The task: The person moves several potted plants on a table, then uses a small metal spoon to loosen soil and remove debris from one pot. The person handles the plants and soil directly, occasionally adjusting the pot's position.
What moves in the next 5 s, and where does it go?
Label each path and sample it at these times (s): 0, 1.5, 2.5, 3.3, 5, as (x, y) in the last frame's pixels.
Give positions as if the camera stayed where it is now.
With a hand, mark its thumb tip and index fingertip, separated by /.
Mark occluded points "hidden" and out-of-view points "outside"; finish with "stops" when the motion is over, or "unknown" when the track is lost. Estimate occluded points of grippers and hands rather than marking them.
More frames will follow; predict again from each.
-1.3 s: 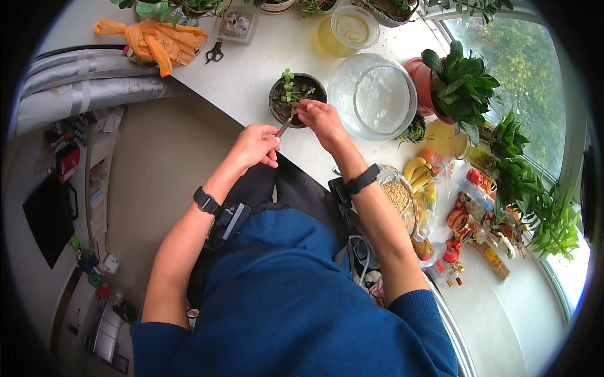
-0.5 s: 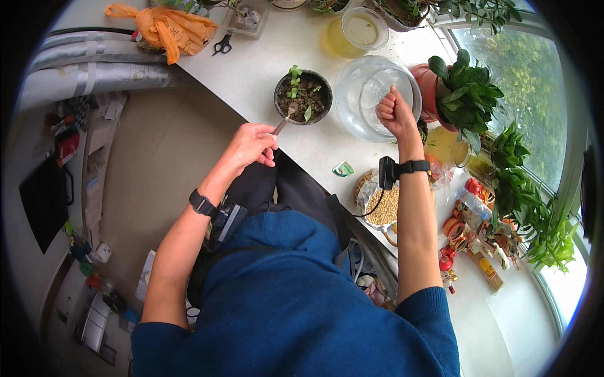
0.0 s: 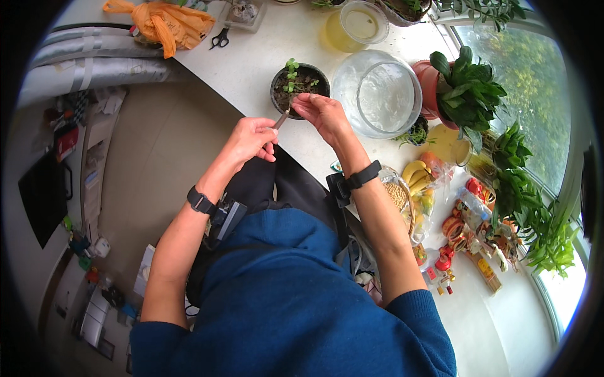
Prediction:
small metal spoon with brown handle: (282, 118) (275, 117) (288, 119) (318, 109) (279, 117)
small green and silver packet: (337, 167) (337, 167) (337, 167) (337, 167) (331, 141)
left hand: (277, 131)/(275, 125) (255, 135)/(261, 124) (284, 133)/(288, 129) (293, 114)/(282, 112) (280, 120)/(277, 123)
right hand: (313, 92)/(300, 97) (331, 82)/(321, 93) (292, 127)/(283, 129) (323, 123)/(319, 127) (332, 145)/(347, 140)

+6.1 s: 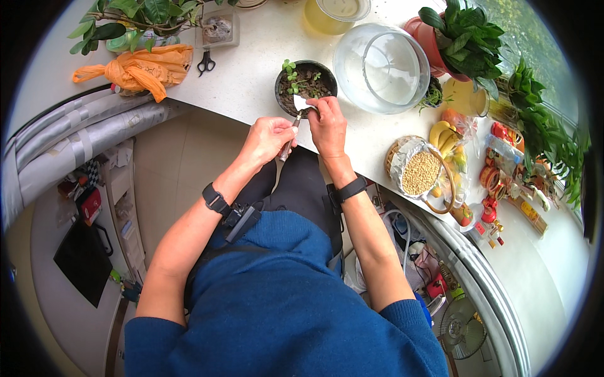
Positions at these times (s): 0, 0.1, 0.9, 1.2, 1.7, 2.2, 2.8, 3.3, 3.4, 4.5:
small metal spoon with brown handle: (295, 124) (295, 123) (295, 123) (295, 122) (296, 123) (285, 121) (283, 118) (286, 118) (286, 117) (298, 118)
small green and silver packet: (304, 104) (306, 102) (304, 103) (306, 98) (313, 96) (325, 99) (300, 109) (310, 111) (311, 111) (357, 88)
right hand: (314, 110)/(311, 102) (314, 108)/(312, 101) (312, 109)/(313, 103) (311, 105)/(313, 100) (317, 102)/(319, 97) (324, 103)/(328, 98) (307, 118)/(305, 108) (313, 117)/(314, 111) (314, 117)/(315, 111) (367, 97)/(366, 85)

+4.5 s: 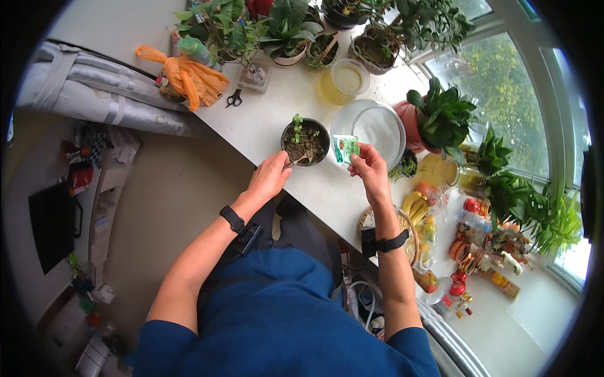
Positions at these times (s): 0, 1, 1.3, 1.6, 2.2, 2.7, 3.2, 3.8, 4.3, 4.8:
small metal spoon with brown handle: (294, 162) (292, 155) (291, 152) (291, 152) (286, 149) (286, 161) (290, 165) (284, 162) (282, 160) (293, 164)
small green and silver packet: (345, 149) (306, 87) stops
mini gray metal garden spade: hidden hidden hidden hidden (339, 69) (316, 172) (308, 168) (318, 159) stops
left hand: (289, 171)/(284, 163) (283, 162)/(281, 154) (283, 160)/(282, 150) (282, 159)/(281, 152) (276, 156)/(275, 149) (280, 172)/(278, 164) (284, 178)/(284, 169) (277, 175)/(277, 166) (274, 173)/(274, 163) (285, 174)/(284, 167)
right hand: (351, 153)/(352, 146) (364, 19)/(360, 17) (370, 11)/(368, 5) (368, 14)/(369, 16) (359, 79)/(360, 80) (331, 198)/(326, 178) (321, 190)/(315, 176) (327, 166)/(320, 157) (328, 177)/(323, 166) (328, 180)/(322, 166)

